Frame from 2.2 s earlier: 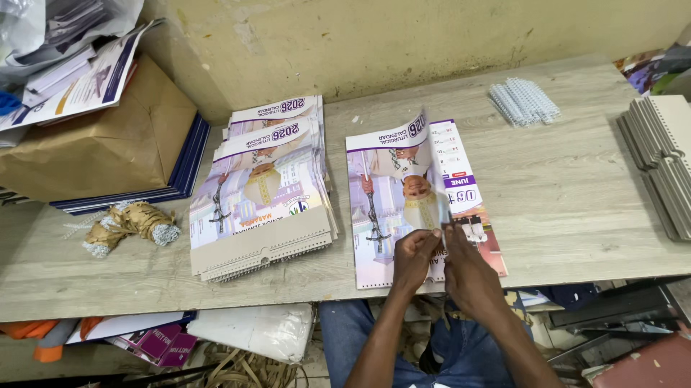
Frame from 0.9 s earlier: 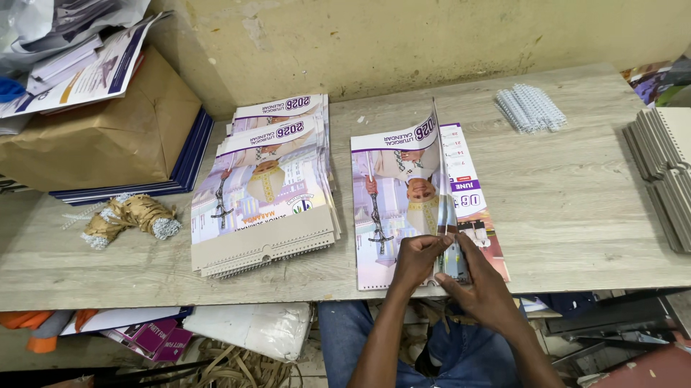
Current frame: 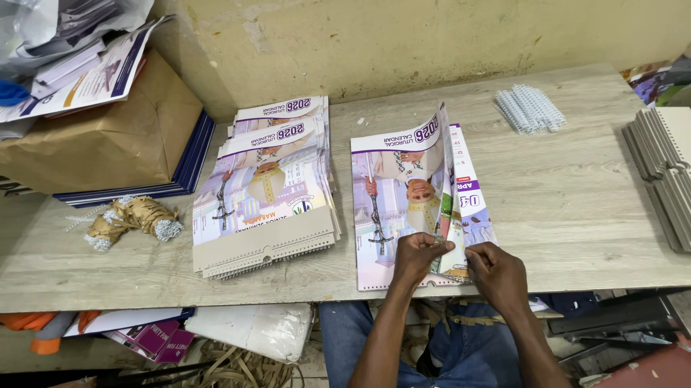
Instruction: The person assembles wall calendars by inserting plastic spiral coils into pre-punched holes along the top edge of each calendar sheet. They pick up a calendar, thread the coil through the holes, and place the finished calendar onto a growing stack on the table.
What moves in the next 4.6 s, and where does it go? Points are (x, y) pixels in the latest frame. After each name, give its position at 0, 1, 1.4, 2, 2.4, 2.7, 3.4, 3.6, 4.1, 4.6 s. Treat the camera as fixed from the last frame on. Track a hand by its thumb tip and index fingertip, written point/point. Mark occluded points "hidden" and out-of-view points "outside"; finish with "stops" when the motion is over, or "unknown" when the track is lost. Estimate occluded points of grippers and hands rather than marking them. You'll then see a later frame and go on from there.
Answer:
2026 liturgical calendar: (406, 209) (402, 210) (402, 208) (404, 207) (405, 209) (418, 204) (455, 165) (449, 193) (420, 201) (418, 226)
left hand: (455, 249)/(442, 253) (446, 240)/(439, 248) (433, 242)/(417, 227) (435, 244)/(422, 258) (443, 232)/(440, 238) (438, 230)/(431, 235) (385, 224)/(374, 216) (381, 251)/(386, 257) (371, 296)/(372, 295) (373, 309)/(375, 317)
right hand: (470, 259)/(468, 258) (452, 269)/(473, 277) (483, 264)/(488, 273) (497, 255)/(506, 250) (485, 243)/(471, 246) (453, 199)/(449, 191) (513, 223)/(513, 219) (494, 251)/(492, 268) (477, 239)/(472, 237) (683, 171)/outside

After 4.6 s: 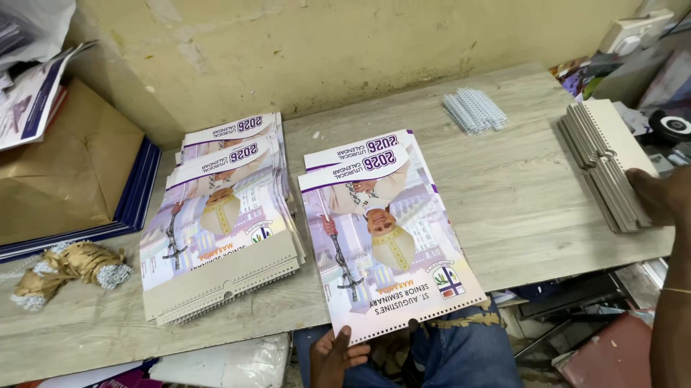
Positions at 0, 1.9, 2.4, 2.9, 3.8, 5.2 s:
white binding coil: hidden hidden hidden hidden (541, 177) (387, 338)
small bunch of white coils: hidden hidden hidden (436, 151) (470, 187) (470, 187)
right hand: (614, 161)/(657, 181) (445, 123)/(463, 100) (444, 141)/(462, 121) (436, 171)/(450, 152) (531, 178)/(539, 169) (370, 350)/(367, 347)

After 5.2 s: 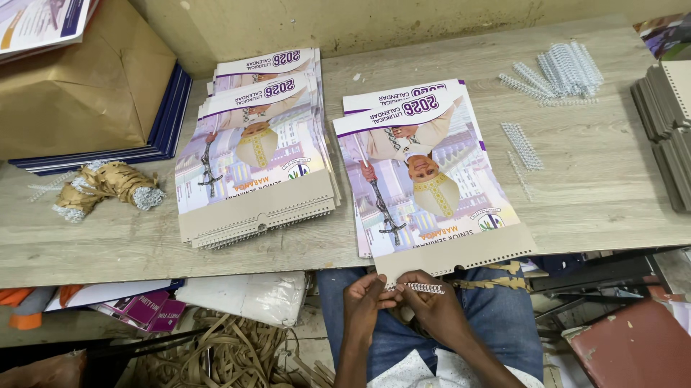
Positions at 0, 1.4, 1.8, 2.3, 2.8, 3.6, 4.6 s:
punched cardboard strip: (455, 254) (456, 253) (455, 257) (440, 258) (442, 260) (436, 258) (421, 264)
white binding coil: (418, 287) (419, 279) (420, 282) (399, 279) (401, 281) (396, 280) (380, 281)
white binding coil: (520, 177) (520, 177) (520, 177) (520, 176) (492, 277) (478, 265) (460, 278)
left hand: (386, 282)/(389, 277) (393, 288)/(392, 276) (401, 281)/(398, 282) (379, 274)/(379, 284) (446, 269)/(453, 278) (448, 275)/(451, 277) (439, 273)/(439, 293)
right hand: (400, 295)/(396, 292) (439, 271)/(446, 278) (443, 266)/(431, 273) (518, 188)/(535, 204) (470, 282)/(470, 305) (462, 271)/(465, 280) (502, 267)/(482, 283)

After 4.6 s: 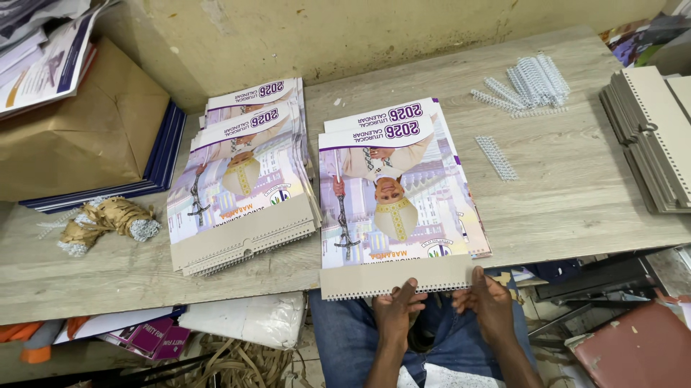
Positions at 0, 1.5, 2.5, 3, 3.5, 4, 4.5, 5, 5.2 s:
2026 liturgical calendar: (391, 205) (228, 188) (232, 182) stops
2026 liturgical calendar: hidden (390, 188) (395, 184) (408, 249) (423, 259) (428, 159) (423, 153) (408, 197) (398, 201)
punched cardboard strip: (397, 277) (232, 239) stops
white binding coil: (358, 295) (200, 268) (204, 264) stops
white binding coil: (437, 288) (273, 241) stops
left hand: (416, 285)/(418, 304) (198, 261)/(206, 274) (427, 257)/(417, 238) (356, 301)/(361, 291) (364, 264)/(369, 282) (363, 212)/(358, 212) (360, 234)/(349, 258) (358, 295)/(363, 299) (355, 294)/(362, 291)
right hand: (478, 275)/(462, 292) (278, 234)/(279, 255) (440, 246)/(426, 265) (497, 321)/(473, 313) (476, 268)/(470, 266) (498, 201)/(500, 197) (491, 216)/(487, 232) (467, 221)/(459, 221) (487, 186)/(480, 182)

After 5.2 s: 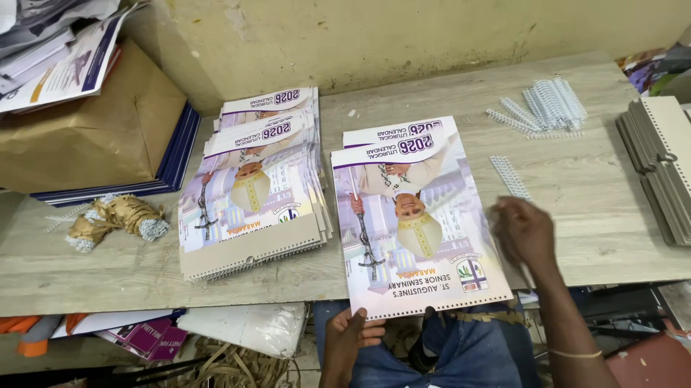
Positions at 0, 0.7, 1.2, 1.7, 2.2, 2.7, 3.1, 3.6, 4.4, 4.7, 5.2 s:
small bunch of white coils: (510, 178) (565, 149) (560, 169) stops
white binding coil: hidden hidden hidden (507, 203) (544, 181) stops
right hand: (505, 211)/(497, 206) (551, 141)/(566, 130) (447, 277)/(459, 281) (502, 216)/(513, 235) (671, 183)/outside outside (679, 253)/outside (687, 263)/outside (641, 243)/outside (636, 242)/outside (680, 199)/outside

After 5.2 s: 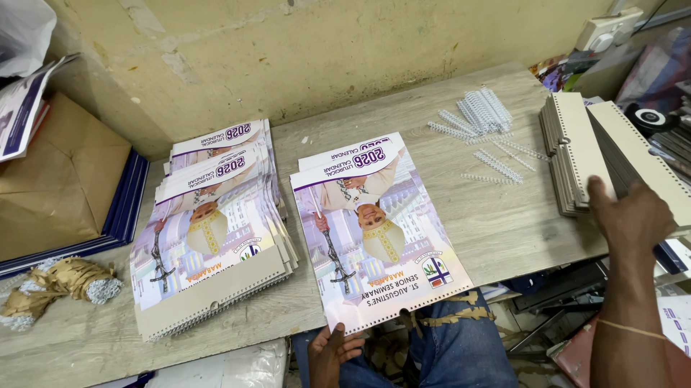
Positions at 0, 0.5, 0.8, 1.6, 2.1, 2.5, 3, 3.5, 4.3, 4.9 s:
2026 liturgical calendar: (374, 232) (374, 232) (376, 230) (373, 230) (375, 234) (374, 235) (403, 316) (384, 140) (383, 205) (378, 237)
punched cardboard strip: (583, 148) (613, 146) (440, 262) (421, 278) (505, 162) (537, 159) (581, 154) stops
left hand: (342, 328)/(343, 327) (342, 327)/(345, 328) (346, 326)/(352, 326) (334, 329)/(341, 326) (340, 324)/(345, 324) (348, 320)/(345, 331) (347, 364)/(337, 377) (329, 245)/(324, 251) (343, 276)/(344, 274) (346, 341)/(344, 341)
right hand: (595, 179)/(621, 215) (620, 168)/(639, 168) (493, 291)/(478, 247) (478, 294)/(453, 254) (538, 222)/(555, 196) unknown

